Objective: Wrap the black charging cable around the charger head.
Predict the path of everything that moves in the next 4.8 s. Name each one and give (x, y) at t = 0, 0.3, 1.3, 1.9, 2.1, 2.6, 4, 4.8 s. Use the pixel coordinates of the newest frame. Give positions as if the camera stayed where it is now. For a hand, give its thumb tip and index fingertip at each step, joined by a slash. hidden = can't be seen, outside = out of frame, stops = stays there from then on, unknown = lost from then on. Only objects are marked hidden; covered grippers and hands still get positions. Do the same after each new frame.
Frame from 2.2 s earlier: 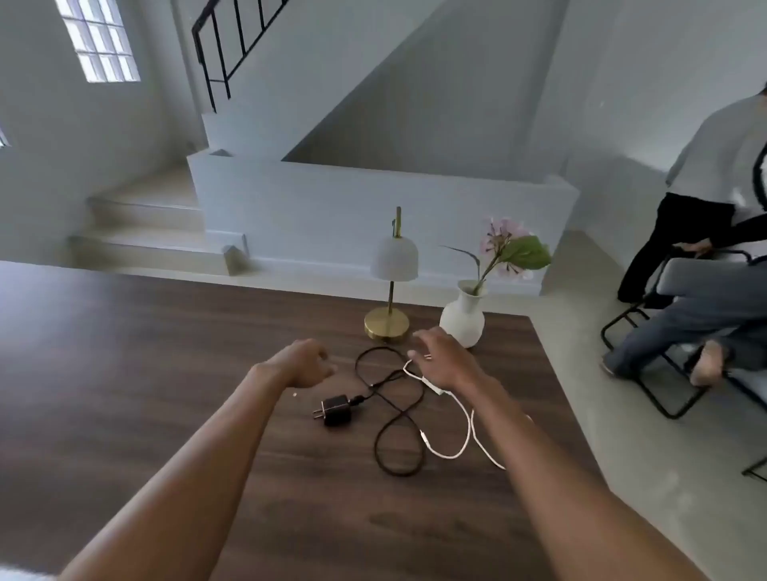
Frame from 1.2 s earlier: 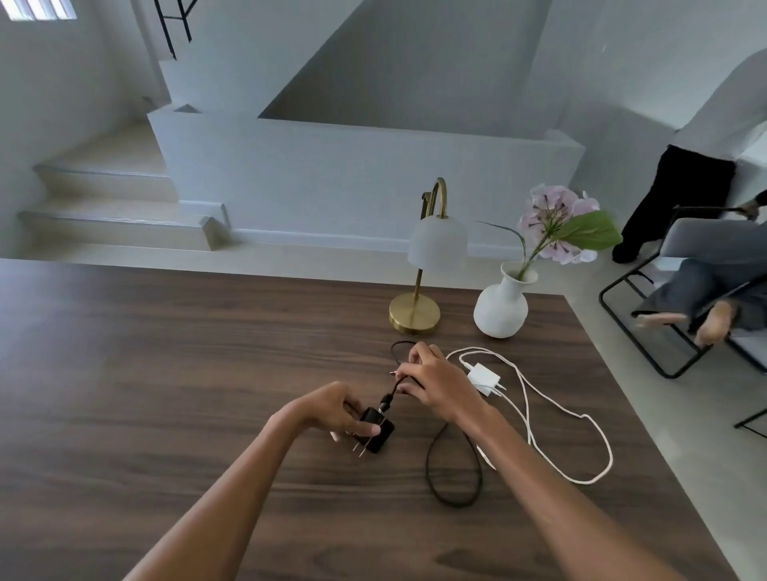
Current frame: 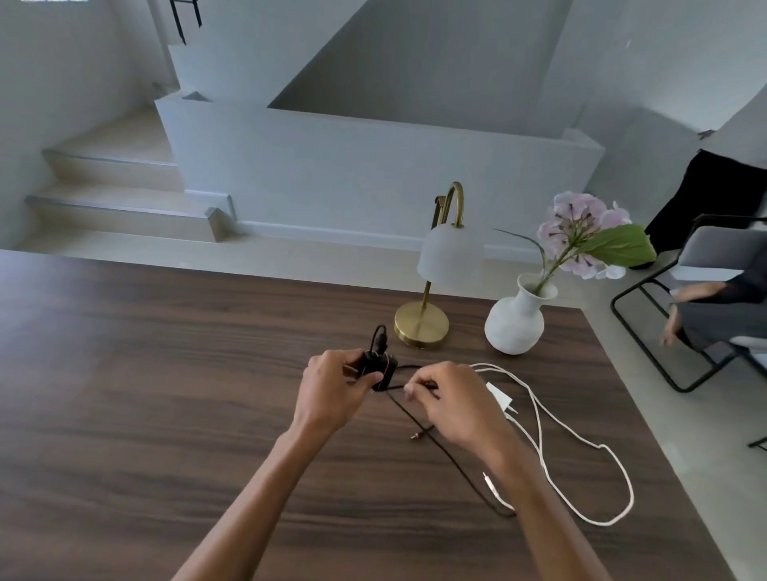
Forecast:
black charger with cable: (376, 369) (397, 403) (371, 394) (356, 374) (350, 375) (388, 427) (476, 501) outside
left hand: (380, 376)/(382, 357) (395, 409)/(402, 387) (377, 400)/(375, 371) (352, 382)/(355, 363) (356, 384)/(346, 365) (392, 432)/(397, 405) (462, 500)/(466, 466) outside
right hand: (406, 384)/(407, 395) (408, 347)/(416, 354) (391, 372)/(400, 385) (378, 397)/(364, 399) (369, 421)/(369, 438) (394, 367)/(406, 370) (479, 446)/(471, 469) outside

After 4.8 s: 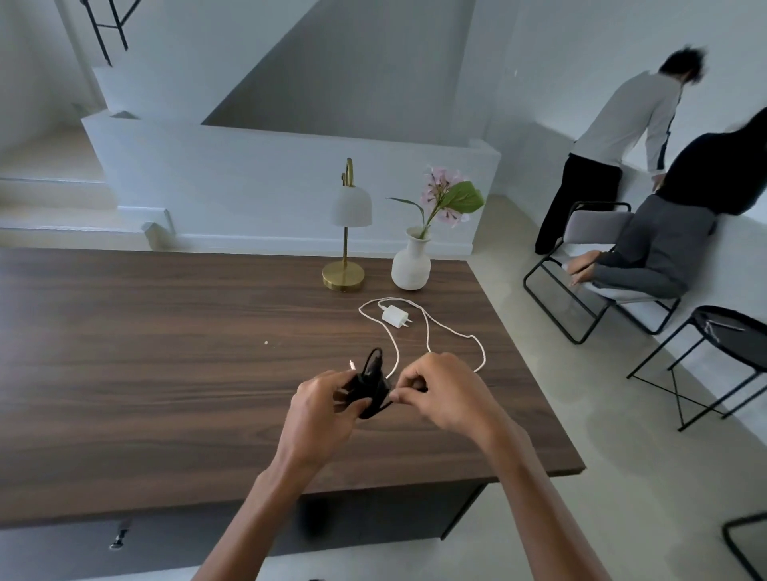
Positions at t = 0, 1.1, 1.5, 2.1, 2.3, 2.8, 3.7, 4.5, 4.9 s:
black charger with cable: (368, 392) (332, 364) (327, 374) (332, 380) stops
left hand: (365, 402)/(370, 381) (323, 388)/(329, 358) (308, 381)/(320, 371) (328, 383)/(326, 370) (330, 389)/(322, 364) (333, 390)/(325, 364) (333, 387)/(323, 361) (332, 385)/(322, 366) (331, 387)/(320, 367)
right hand: (388, 391)/(396, 396) (358, 325)/(350, 332) (339, 345)/(337, 351) (346, 363)/(340, 361) (345, 370)/(345, 371) (343, 378)/(341, 379) (337, 379)/(334, 372) (341, 380)/(338, 367) (339, 381)/(335, 375)

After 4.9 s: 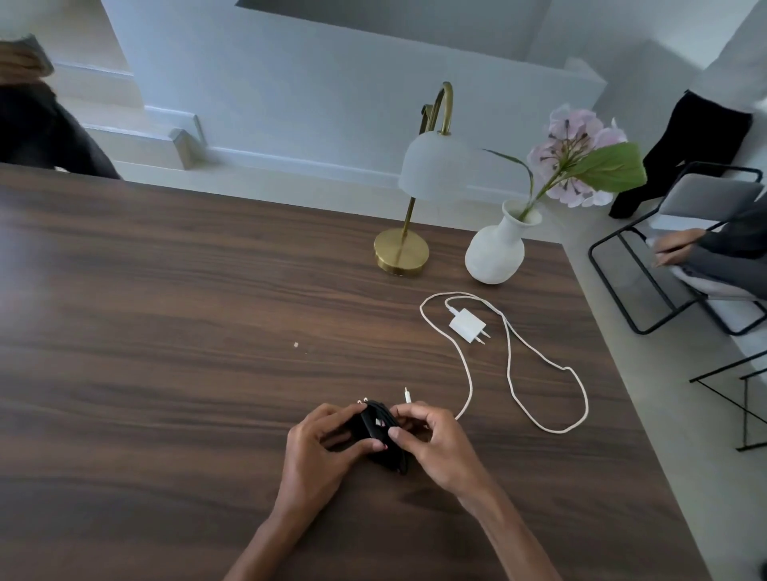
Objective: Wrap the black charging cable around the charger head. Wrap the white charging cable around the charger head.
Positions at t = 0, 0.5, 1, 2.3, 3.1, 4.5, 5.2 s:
black charger with cable: (381, 435) (379, 431) (382, 433) (381, 436) (382, 438) (368, 344) (389, 357)
white charger with cable: (467, 326) (467, 326) (467, 326) (467, 326) (467, 326) (464, 324) (445, 344)
left hand: (381, 446)/(366, 405) (381, 443)/(368, 402) (380, 426)/(378, 411) (374, 425)/(375, 421) (373, 430)/(377, 422) (352, 330)/(348, 325) (441, 333)/(438, 334)
right hand: (391, 430)/(385, 419) (392, 430)/(395, 403) (395, 433)/(395, 402) (396, 428)/(396, 408) (401, 432)/(390, 429) (457, 340)/(462, 317) (433, 364)/(458, 339)

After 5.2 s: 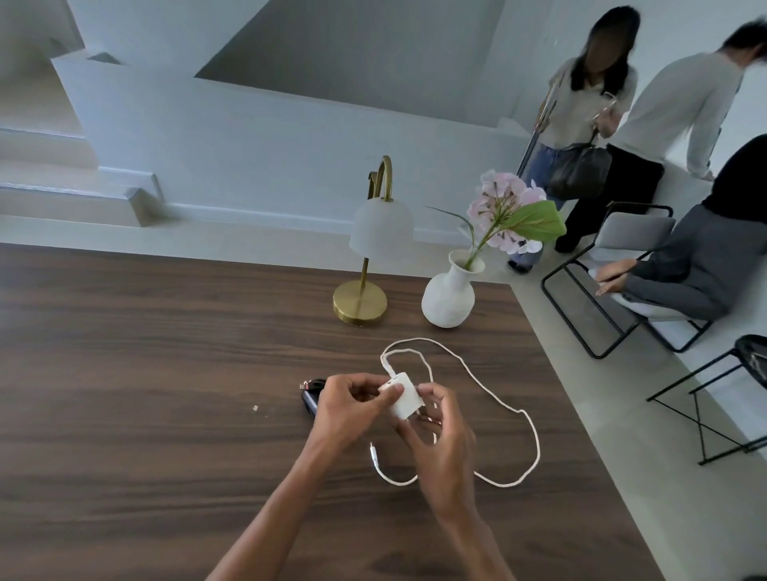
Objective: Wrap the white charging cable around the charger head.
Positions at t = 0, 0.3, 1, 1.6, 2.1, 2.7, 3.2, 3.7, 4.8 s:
white charger with cable: (403, 395) (399, 408) (381, 370) (376, 399) (420, 422) (408, 399) (472, 454) (433, 386) (436, 374)
left hand: (399, 385)/(396, 386) (397, 398)/(397, 392) (374, 360)/(378, 353) (373, 387)/(373, 374) (401, 420)/(405, 392) (402, 403)/(393, 376) (453, 447)/(459, 417) (427, 391)/(416, 363) (432, 389)/(423, 346)
right hand: (392, 417)/(414, 390) (434, 361)/(424, 341) (403, 407)/(389, 411) (396, 410)/(392, 428) (438, 358)/(438, 359) (423, 451)/(420, 469) (466, 388)/(473, 386) (440, 418)/(431, 442) (442, 356)/(434, 371)

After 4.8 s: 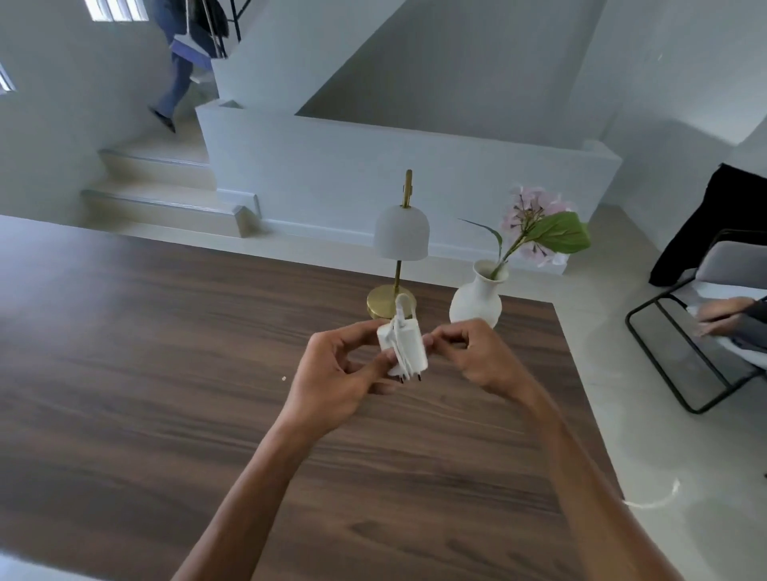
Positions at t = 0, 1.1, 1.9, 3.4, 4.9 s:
white charger with cable: (403, 346) (375, 349) (361, 370) (379, 472) (377, 465)
left hand: (396, 357)/(398, 323) (375, 356)/(368, 323) (358, 378)/(353, 348) (380, 484)/(374, 469) (387, 484)/(375, 455)
right hand: (418, 336)/(418, 353) (391, 400)/(385, 418) (399, 431)/(391, 413) (402, 468)/(395, 468) (396, 473)/(389, 464)

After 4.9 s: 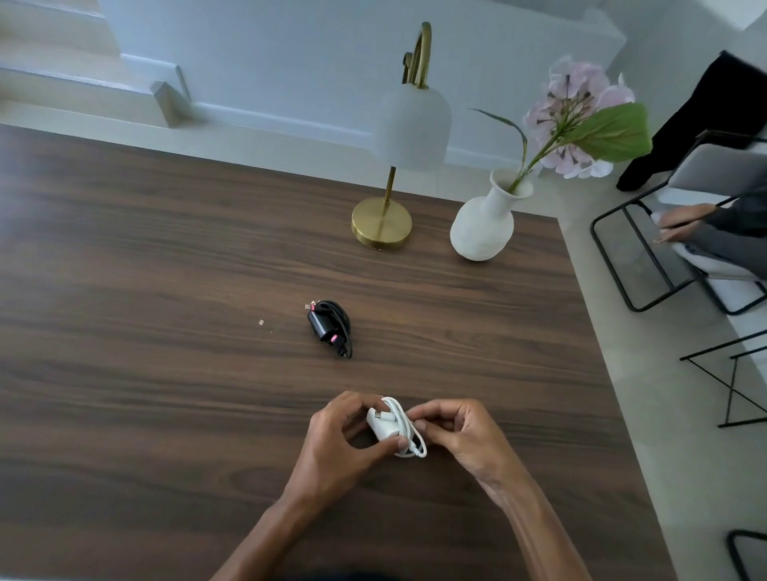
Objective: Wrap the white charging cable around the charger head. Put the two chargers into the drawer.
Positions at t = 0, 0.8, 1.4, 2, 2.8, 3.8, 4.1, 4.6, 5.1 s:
black charger with cable: (330, 326) (330, 326) (330, 326) (330, 326) (327, 338) (138, 443) stops
white charger with cable: (394, 428) (387, 425) (396, 424) (399, 402) (368, 411) (244, 438) (244, 438) (244, 438) hidden
left hand: (404, 443)/(387, 411) (378, 431)/(376, 421) (364, 411)/(360, 428) (378, 401)/(378, 397) (347, 358)/(343, 327) outside outside (38, 560)/(42, 519) (118, 483)/(121, 467)
right hand: (411, 427)/(403, 418) (400, 418)/(395, 421) (406, 413)/(404, 413) (413, 392)/(409, 387) (346, 418)/(363, 375) (152, 566)/(212, 494) outside (95, 571)/(135, 526) (178, 515)/(191, 482)

